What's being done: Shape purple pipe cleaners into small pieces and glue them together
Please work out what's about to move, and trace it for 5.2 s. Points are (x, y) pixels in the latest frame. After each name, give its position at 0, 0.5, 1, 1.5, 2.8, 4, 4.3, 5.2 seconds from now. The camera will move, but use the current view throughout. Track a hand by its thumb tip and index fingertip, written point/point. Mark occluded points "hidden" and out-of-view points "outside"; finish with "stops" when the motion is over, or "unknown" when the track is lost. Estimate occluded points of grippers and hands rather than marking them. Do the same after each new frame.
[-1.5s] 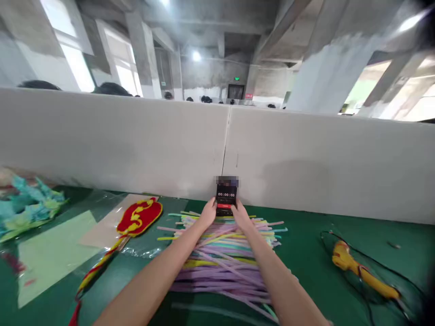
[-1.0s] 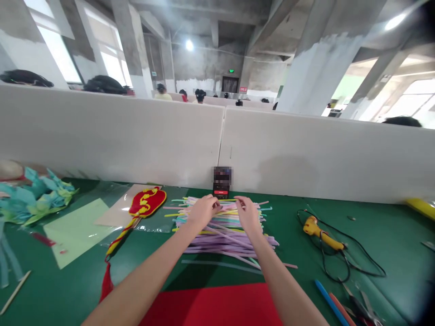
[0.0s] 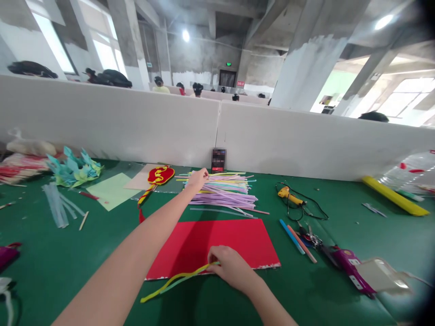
yellow and green pipe cleaner pair: (185, 276) (209, 206) (212, 204) (213, 196) hidden hidden hidden hidden
left hand: (207, 177)/(208, 176) (215, 188)/(217, 184) (208, 208)/(213, 206) (203, 196)/(206, 197) (213, 179)/(215, 175) (212, 194)/(215, 187) (213, 190)/(215, 181) (216, 202)/(215, 193)
right hand: (209, 270)/(209, 265) (222, 208)/(222, 209) (230, 208)/(227, 210) (241, 198)/(236, 198) (220, 196)/(218, 187) (225, 197)/(221, 190) (227, 196)/(222, 190) (214, 182)/(216, 177)

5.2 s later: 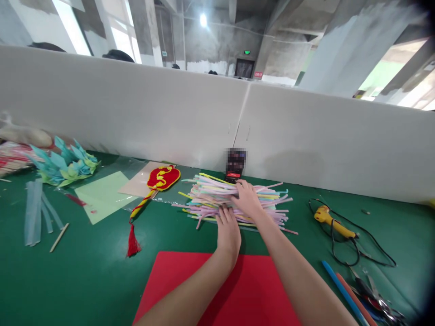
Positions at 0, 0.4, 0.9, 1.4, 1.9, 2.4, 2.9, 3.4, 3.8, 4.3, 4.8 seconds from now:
pile of pastel pipe cleaners: (232, 201) (234, 207) (236, 210) (234, 197) stops
left hand: (232, 222)/(231, 209) (236, 228)/(234, 218) (235, 228)/(235, 219) (238, 220)/(234, 205) (215, 206)/(223, 194) (218, 203)/(224, 198) (204, 195)/(196, 184) (222, 200)/(224, 196) (221, 200)/(223, 198) (212, 195)/(218, 191) (203, 194)/(210, 189)
right hand: (230, 194)/(233, 187) (238, 215)/(231, 199) (244, 217)/(230, 205) (246, 197)/(240, 191) (250, 212)/(248, 207) (259, 205)/(255, 203) (269, 182)/(265, 180) (244, 206)/(243, 207) (246, 198)/(245, 201) (239, 207)/(234, 203) (241, 202)/(234, 198)

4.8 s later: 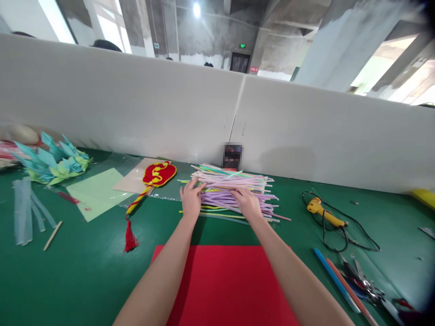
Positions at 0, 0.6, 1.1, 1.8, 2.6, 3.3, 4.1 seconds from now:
light purple pipe cleaner: hidden (244, 190) (257, 178) (247, 229) (242, 227) (263, 240) (234, 234)
left hand: (199, 189)/(207, 184) (198, 188)/(203, 182) (233, 227)/(234, 221) (228, 244)/(233, 240) (229, 228)/(228, 219) (230, 231)/(231, 227) (218, 232)/(216, 227)
right hand: (237, 196)/(230, 192) (247, 193)/(243, 194) (272, 193)/(269, 192) (259, 235)/(257, 232) (253, 230)/(250, 228) (244, 234)/(238, 233) (244, 236)/(241, 231)

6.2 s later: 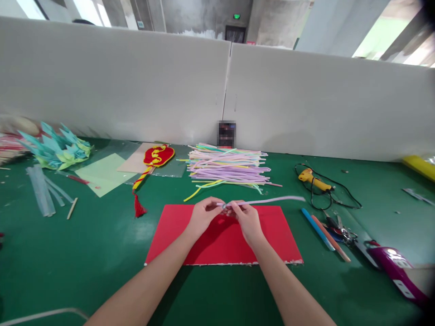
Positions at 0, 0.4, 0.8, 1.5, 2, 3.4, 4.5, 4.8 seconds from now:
light purple pipe cleaner: (262, 201) (272, 200) (270, 198) (269, 195) (265, 191) (256, 201) (250, 200) (251, 200)
left hand: (224, 208)/(223, 205) (224, 209)/(226, 208) (223, 208)/(227, 207) (226, 215)/(229, 217) (223, 212)/(227, 213) (223, 217)/(224, 220) (222, 213)/(223, 216) (231, 222)/(232, 223)
right hand: (233, 202)/(230, 204) (236, 201)/(234, 205) (236, 201)/(233, 205) (234, 202)/(232, 208) (235, 202)/(233, 206) (249, 201)/(249, 207) (243, 207)/(238, 211) (235, 210)/(234, 212)

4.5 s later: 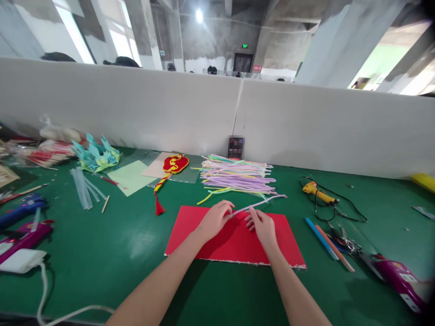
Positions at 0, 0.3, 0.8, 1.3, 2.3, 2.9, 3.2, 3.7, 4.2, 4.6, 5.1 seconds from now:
light purple pipe cleaner: (257, 204) (258, 204) (273, 214) (283, 213) (275, 199) (280, 210) (269, 200) (272, 201) (264, 204) (286, 279) (272, 308)
left hand: (232, 214)/(233, 217) (241, 222)/(241, 224) (233, 214)/(234, 216) (234, 218)/(236, 219) (239, 224)/(242, 231) (240, 225)/(243, 229) (242, 229)/(246, 236) (240, 227)/(244, 231) (235, 224)/(239, 230) (231, 220)/(234, 224) (233, 222)/(235, 226)
right hand: (251, 209)/(246, 214) (244, 212)/(243, 215) (247, 214)/(244, 215) (247, 215)/(242, 215) (247, 217)/(243, 219) (248, 216)/(243, 216) (247, 217)/(243, 220) (247, 218)/(243, 222) (241, 221)/(239, 221) (240, 226)/(236, 221) (243, 228)/(243, 231)

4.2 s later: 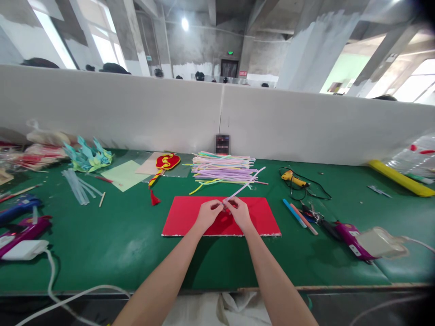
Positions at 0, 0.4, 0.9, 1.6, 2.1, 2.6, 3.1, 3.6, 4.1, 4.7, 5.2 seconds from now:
light purple pipe cleaner: (245, 187) (262, 241) (250, 261) (223, 257) (230, 259) (211, 259) (202, 258) (193, 257) (204, 226) (197, 197) (193, 185)
right hand: (225, 201)/(225, 203) (225, 204)/(221, 202) (227, 205)/(228, 209) (222, 205)/(222, 200) (224, 205)/(222, 206) (224, 205)/(225, 208) (223, 206)/(224, 207) (223, 206)/(225, 209) (241, 195)/(238, 201) (232, 199)/(231, 203) (226, 200)/(228, 205)

